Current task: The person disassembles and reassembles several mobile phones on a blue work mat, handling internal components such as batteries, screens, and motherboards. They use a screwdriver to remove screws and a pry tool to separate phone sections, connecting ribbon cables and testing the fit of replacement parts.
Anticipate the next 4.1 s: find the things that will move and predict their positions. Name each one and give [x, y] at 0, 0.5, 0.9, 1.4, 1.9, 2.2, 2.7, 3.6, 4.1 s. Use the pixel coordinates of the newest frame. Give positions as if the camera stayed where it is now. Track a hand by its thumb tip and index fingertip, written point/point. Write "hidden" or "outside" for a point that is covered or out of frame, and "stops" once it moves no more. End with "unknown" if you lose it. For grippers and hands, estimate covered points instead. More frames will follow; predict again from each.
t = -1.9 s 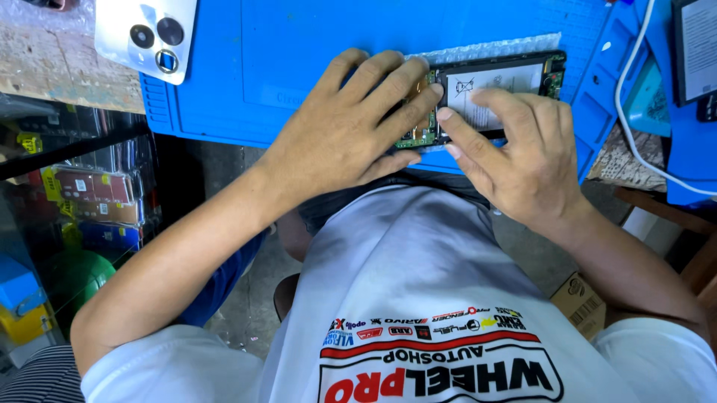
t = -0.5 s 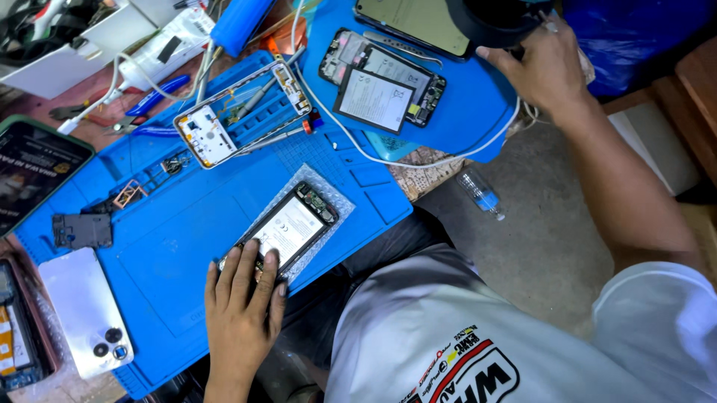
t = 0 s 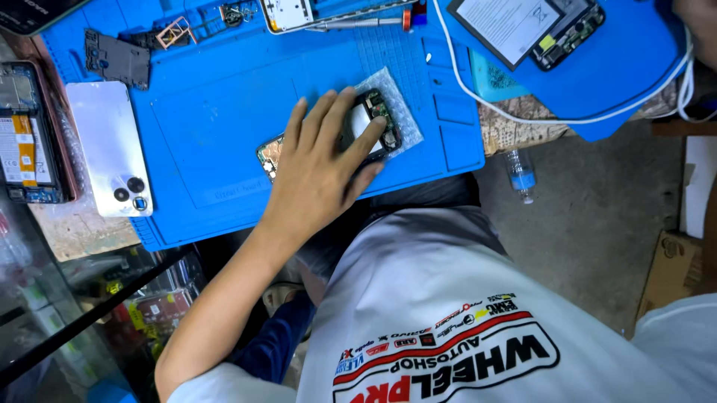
opened black phone with white battery: [327, 138] [333, 147] [329, 147] [331, 151] [321, 143] [316, 148] [318, 151] stops
white charging cable: [538, 122] [514, 135] [517, 136] [509, 131] [435, 168] [397, 172] [397, 179] stops
left hand: [379, 168]/[379, 123] [379, 172]/[385, 133] [376, 175]/[381, 135] [377, 176]/[382, 137] [367, 174]/[376, 139] [369, 179]/[375, 143] [371, 181]/[376, 142] [373, 188]/[379, 143] [373, 189]/[379, 146]
right hand: [623, 29]/[630, 30] [684, 33]/[685, 38] [680, 27]/[695, 13] [618, 52]/[643, 40] [446, 156]/[452, 137] [405, 148]/[398, 131] [423, 153]/[406, 131] [416, 155]/[400, 136] [412, 155]/[397, 137]

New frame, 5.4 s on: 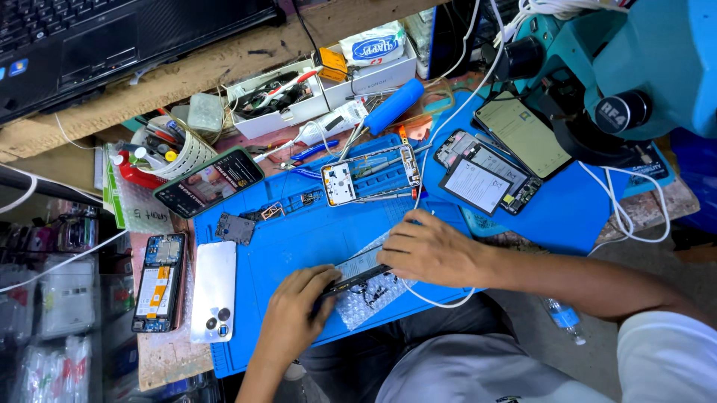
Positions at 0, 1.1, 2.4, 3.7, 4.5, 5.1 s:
opened black phone with white battery: [358, 272] [335, 276] [346, 266] [344, 265] [348, 267] [337, 275]
white charging cable: [417, 294] [426, 286] [427, 276] [428, 275] [432, 277] [423, 287]
left hand: [334, 300]/[336, 271] [322, 287]/[315, 274] [319, 274]/[308, 256] [320, 274]/[311, 259] [323, 273]/[308, 252] [316, 271]/[304, 251]
right hand: [396, 276]/[382, 261] [366, 273]/[364, 256] [365, 264]/[358, 241] [367, 263]/[361, 241] [370, 265]/[368, 248] [366, 277]/[348, 250]

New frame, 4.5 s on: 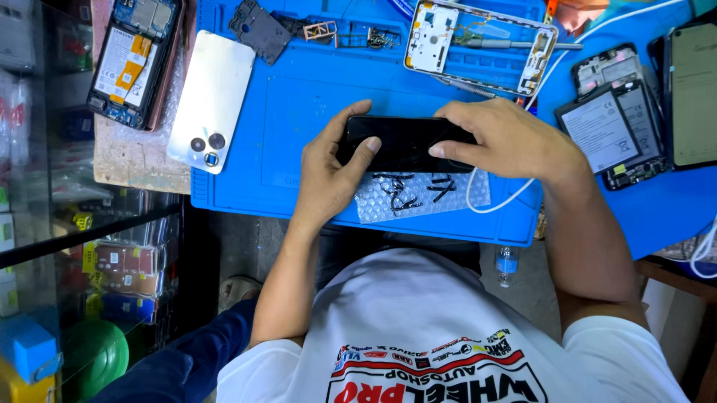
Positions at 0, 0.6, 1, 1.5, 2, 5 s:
opened black phone with white battery: [409, 144] [392, 151] [384, 144] [403, 151] [400, 151] [385, 154]
white charging cable: [504, 203] [505, 212] [500, 210] [598, 167] [473, 200] [609, 231]
left hand: [377, 140]/[367, 101] [374, 133]/[365, 98] [359, 145]/[352, 111] [356, 172]/[359, 154] [429, 198]/[446, 147] [696, 127]/outside
right hand: [436, 155]/[438, 130] [430, 169]/[421, 124] [434, 166]/[423, 127] [456, 172]/[428, 144] [484, 168]/[487, 145] [692, 184]/[678, 171]

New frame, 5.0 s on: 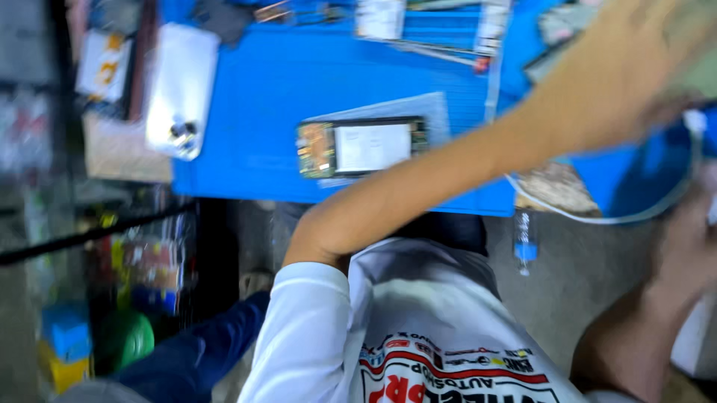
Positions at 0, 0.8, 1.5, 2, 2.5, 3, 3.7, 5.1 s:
opened black phone with white battery: [363, 147] [377, 152] [379, 149] [363, 146] [369, 145] stops
white charging cable: [594, 219] [515, 180] stops
silver-white phone midframe: [431, 20] [431, 20] [450, 8] outside [367, 97] [358, 109] [372, 105] [365, 211]
left hand: [698, 99]/outside [340, 183]/[329, 139] [346, 180]/[332, 146] [330, 181]/[314, 144] [313, 123]/[312, 83] [316, 128]/[320, 96] [309, 156]/[275, 102] [352, 240]/[354, 226]
right hand: [696, 164]/[685, 150] [415, 185]/[432, 141] [514, 62]/[523, 51] [528, 46]/[547, 36] [458, 58]/[455, 68] [389, 166]/[387, 77] [410, 160]/[411, 67] [391, 252]/[409, 170]

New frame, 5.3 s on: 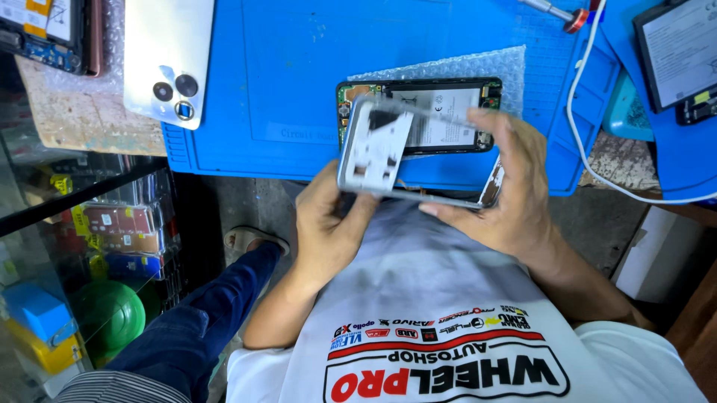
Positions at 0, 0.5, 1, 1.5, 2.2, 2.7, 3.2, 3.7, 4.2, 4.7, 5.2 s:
opened black phone with white battery: [420, 116] [420, 116] [420, 116] [414, 119] [422, 88] [428, 89] [425, 90] [432, 92] [432, 89] [431, 93] [429, 102]
silver-white phone midframe: [422, 153] [435, 114] [434, 109] [431, 92] [445, 65] [447, 70] [450, 79] [454, 95] [455, 94] [452, 93] [462, 102]
left hand: [374, 189]/[374, 169] [383, 153]/[359, 113] [383, 151]/[365, 101] [366, 167]/[342, 74] [388, 152]/[362, 105] [380, 155]/[385, 122] [380, 155]/[383, 123] [387, 159]/[387, 124] [383, 160]/[381, 119] [379, 166]/[385, 132] [379, 162]/[388, 122]
right hand: [424, 204]/[504, 121] [424, 167]/[489, 100] [414, 172]/[395, 148] [411, 157]/[397, 134] [417, 145]/[404, 115] [421, 142]/[408, 115] [438, 143]/[414, 122] [432, 153]/[409, 122] [433, 156]/[409, 126] [430, 164]/[403, 130] [438, 167]/[415, 126]

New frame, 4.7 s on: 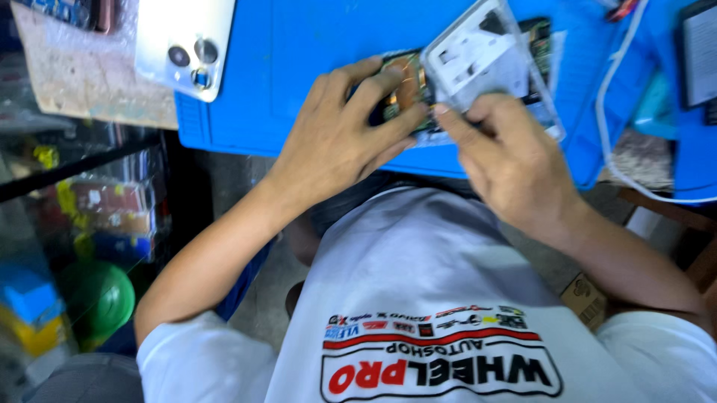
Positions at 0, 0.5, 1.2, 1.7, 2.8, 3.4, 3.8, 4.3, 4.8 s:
opened black phone with white battery: [468, 76] [470, 84] [464, 87] [477, 91] [468, 92] [462, 130] [437, 130] [463, 113] [468, 125]
silver-white phone midframe: [493, 76] [502, 86] [489, 97] [478, 99] [469, 92] [462, 133] [437, 132] [463, 116] [468, 128]
left hand: [408, 148]/[421, 112] [407, 144]/[423, 103] [390, 140]/[420, 97] [414, 156]/[399, 60] [415, 144]/[410, 59] [402, 167]/[418, 129] [413, 154]/[414, 118] [418, 149]/[432, 105] [407, 161]/[414, 128]
right hand: [460, 150]/[438, 112] [468, 153]/[450, 109] [464, 170]/[542, 72] [493, 147]/[561, 38] [499, 131]/[540, 37] [491, 161]/[505, 95] [441, 142]/[428, 119] [507, 128]/[498, 96] [533, 142]/[529, 106]

